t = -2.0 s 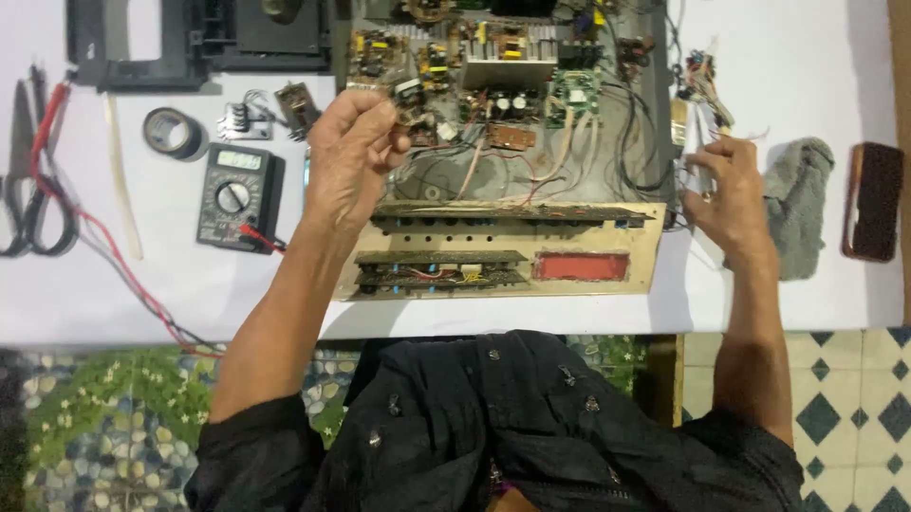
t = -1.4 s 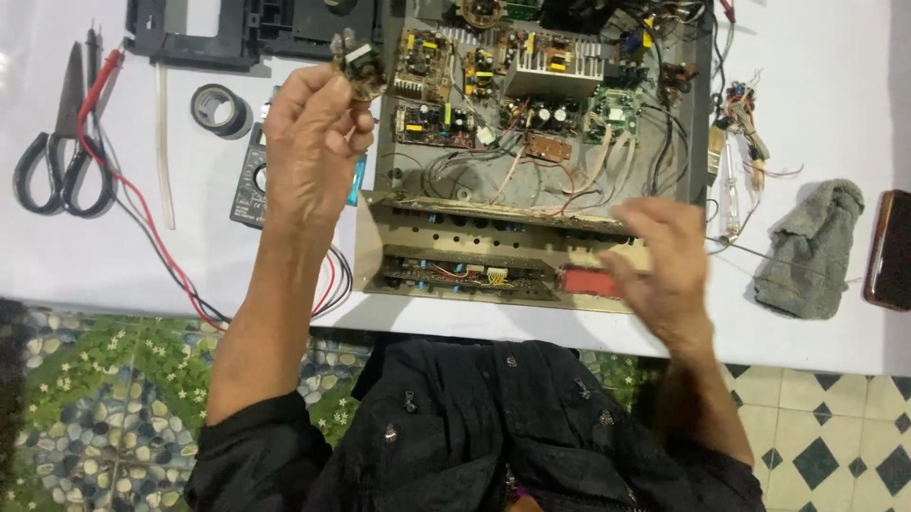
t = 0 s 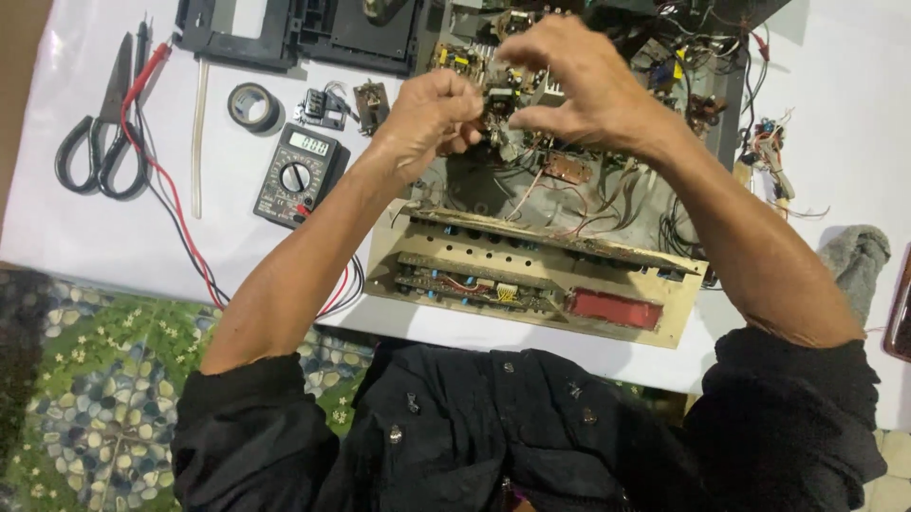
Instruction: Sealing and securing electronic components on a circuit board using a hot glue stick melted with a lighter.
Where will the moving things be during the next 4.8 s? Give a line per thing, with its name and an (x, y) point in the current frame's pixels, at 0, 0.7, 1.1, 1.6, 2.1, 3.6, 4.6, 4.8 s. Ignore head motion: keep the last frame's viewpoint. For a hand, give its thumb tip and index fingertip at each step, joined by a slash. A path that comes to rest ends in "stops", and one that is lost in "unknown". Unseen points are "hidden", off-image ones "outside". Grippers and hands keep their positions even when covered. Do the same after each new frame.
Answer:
small round circuit board: (500, 104) (573, 71) (578, 75) (574, 78) stops
left hand: (483, 106)/(477, 107) (551, 80)/(548, 76) (544, 79)/(551, 76) (534, 87)/(541, 78) (513, 54)/(517, 53) (498, 75)/(532, 75) (464, 83)/(516, 94) (486, 102)/(495, 99)
right hand: (508, 122)/(502, 63) (563, 93)/(567, 38) (582, 80)/(582, 49) (579, 80)/(580, 59) (576, 95)/(584, 51) outside (496, 124)/(491, 116) (504, 90)/(499, 89)

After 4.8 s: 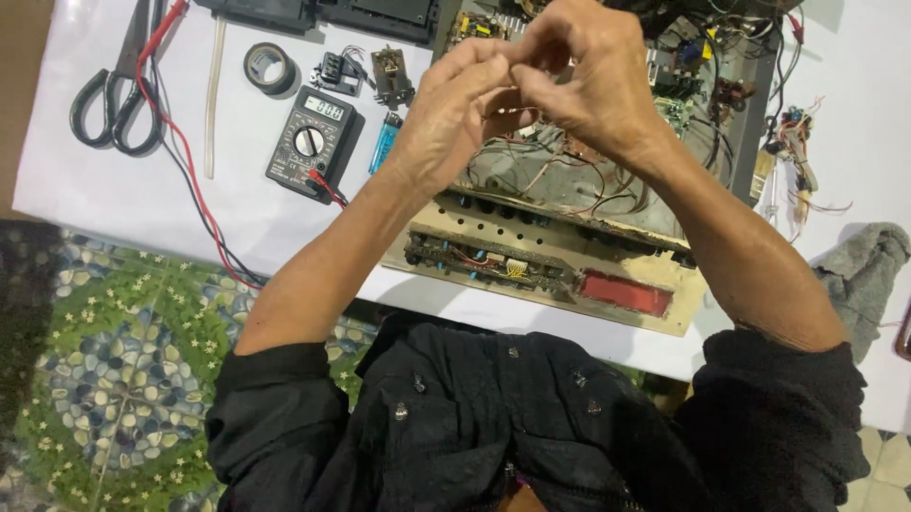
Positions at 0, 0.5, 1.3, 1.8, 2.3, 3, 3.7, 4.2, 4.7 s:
translucent hot glue stick: (212, 97) (212, 97) (212, 97) (212, 97) (212, 97) (212, 97) (178, 91) (319, 86) (476, 83)
tiny dark green electronic component: hidden (464, 39) hidden hidden hidden (369, 139) stops
left hand: (510, 66)/(519, 65) (468, 48)/(457, 37) (308, 130)/(323, 129) (356, 138)/(361, 136) (367, 142)/(360, 141) (196, 103)/(203, 99) (178, 133)/(172, 139) (301, 124)/(307, 122) (460, 99)/(466, 137)
right hand: (527, 59)/(523, 56) (464, 36)/(469, 41) (524, 160)/(516, 151) (545, 141)/(530, 147) (547, 149)/(529, 155) (574, 112)/(568, 122) (584, 121)/(582, 131) (558, 143)/(558, 131) (521, 96)/(511, 126)

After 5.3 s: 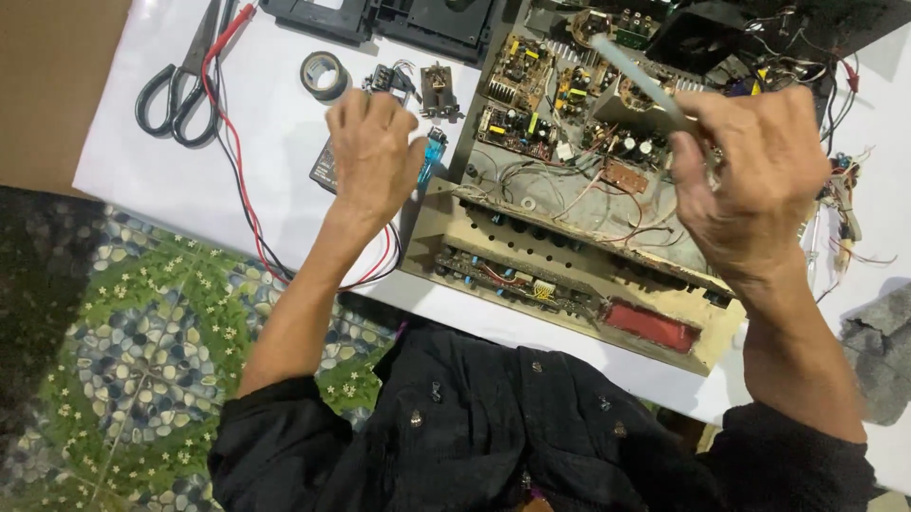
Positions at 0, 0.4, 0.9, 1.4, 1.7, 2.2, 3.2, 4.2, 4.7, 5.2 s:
translucent hot glue stick: (683, 119) (727, 138) (755, 149) (760, 134) (769, 153) (771, 141) (772, 168) (767, 161) (756, 159) (753, 161)
blue lighter: (431, 154) (431, 147) (431, 146) (393, 105) (432, 145) (519, 191) (523, 214) stops
left hand: (421, 128)/(406, 128) (442, 160)/(416, 135) (438, 153)/(416, 148) (392, 112)/(383, 115) (431, 126)/(424, 124) (519, 201)/(540, 179) (556, 208)/(521, 238) (549, 214)/(534, 226) (549, 210)/(534, 220) (547, 209)/(533, 218)
right hand: (682, 115)/(688, 103) (730, 135)/(720, 132) (750, 148)/(751, 145) (739, 160)/(754, 159) (750, 145)/(771, 139) (749, 139)/(745, 135) (771, 160)/(758, 149) (745, 159)/(733, 154) (742, 156)/(730, 150) (734, 157)/(725, 153)

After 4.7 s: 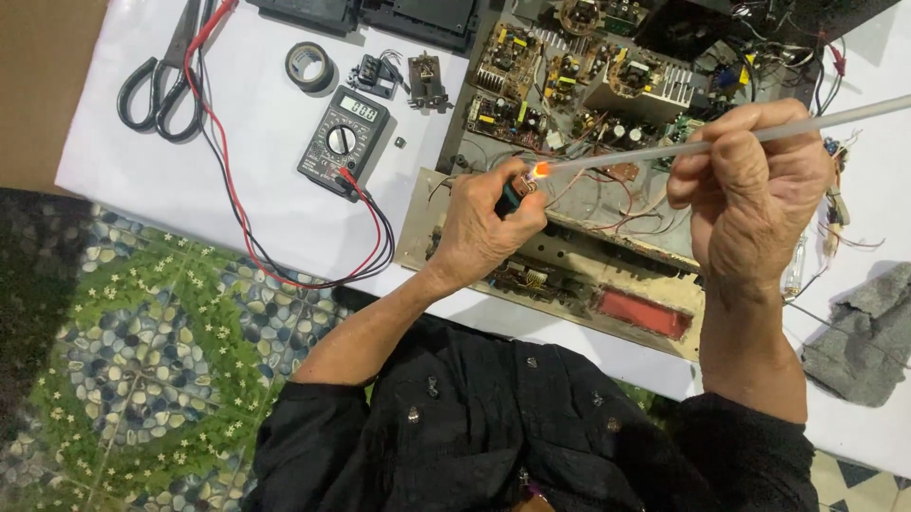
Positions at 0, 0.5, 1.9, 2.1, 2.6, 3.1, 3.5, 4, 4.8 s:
translucent hot glue stick: (743, 138) (740, 140) (750, 135) (766, 140) (782, 138) (787, 124) (795, 109) (778, 102) (772, 100)
blue lighter: (512, 195) (512, 195) (277, 127) stops
tiny dark green electronic component: (400, 142) (400, 142) (400, 142) hidden hidden hidden (605, 63) stops
left hand: (538, 194)/(523, 204) (536, 193)/(521, 203) (366, 121)/(361, 107) (378, 129)/(391, 131) (384, 138)/(392, 139) (460, 81)/(456, 83) (595, 52)/(592, 49) (592, 61)/(598, 56) (595, 65)/(599, 61)
right hand: (729, 133)/(717, 129) (721, 135)/(713, 132) (762, 126)/(760, 126) (773, 132)/(771, 134) (778, 131)/(774, 128) (789, 115)/(785, 115) (783, 103)/(774, 97) (762, 92)/(757, 85) (762, 90)/(756, 86)

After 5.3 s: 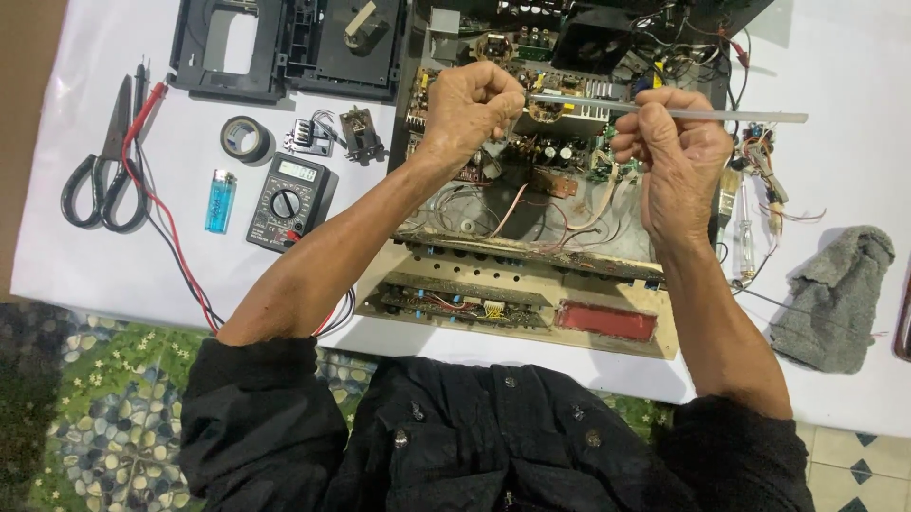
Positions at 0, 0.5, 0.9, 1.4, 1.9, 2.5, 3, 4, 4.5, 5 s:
translucent hot glue stick: (665, 112) (664, 113) (660, 114) (657, 118) (657, 120) (658, 121) (655, 124) (625, 139) (619, 144) (617, 144)
right hand: (647, 105)/(644, 100) (646, 106)/(641, 101) (640, 108)/(635, 103) (639, 110)/(632, 107) (637, 112)/(631, 109) (640, 114)/(632, 111) (633, 116)/(628, 112) (606, 130)/(600, 126) (602, 133)/(595, 131) (600, 133)/(593, 134)

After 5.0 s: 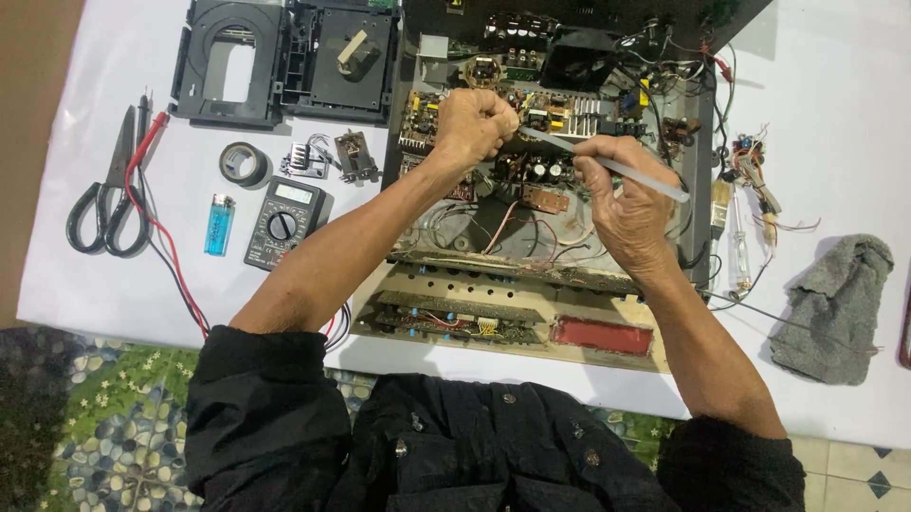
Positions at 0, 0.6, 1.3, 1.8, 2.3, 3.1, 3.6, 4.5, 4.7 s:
translucent hot glue stick: (601, 159) (605, 160) (619, 154) (628, 151) (639, 147) (655, 138) (688, 135) (586, 99) (587, 104)
left hand: (511, 121)/(515, 122) (511, 124)/(516, 124) (505, 126)/(515, 131) (504, 124)/(508, 128) (503, 126)/(507, 126) (506, 122)/(510, 118) (489, 114)/(490, 111) (487, 128)/(501, 127) (496, 121)/(500, 126)
right hand: (584, 149)/(577, 150) (586, 152)/(581, 153) (591, 147)/(590, 143) (595, 141)/(596, 144) (606, 134)/(608, 143) (631, 123)/(631, 139) (670, 115)/(659, 133) (578, 110)/(576, 124) (555, 120)/(558, 120)

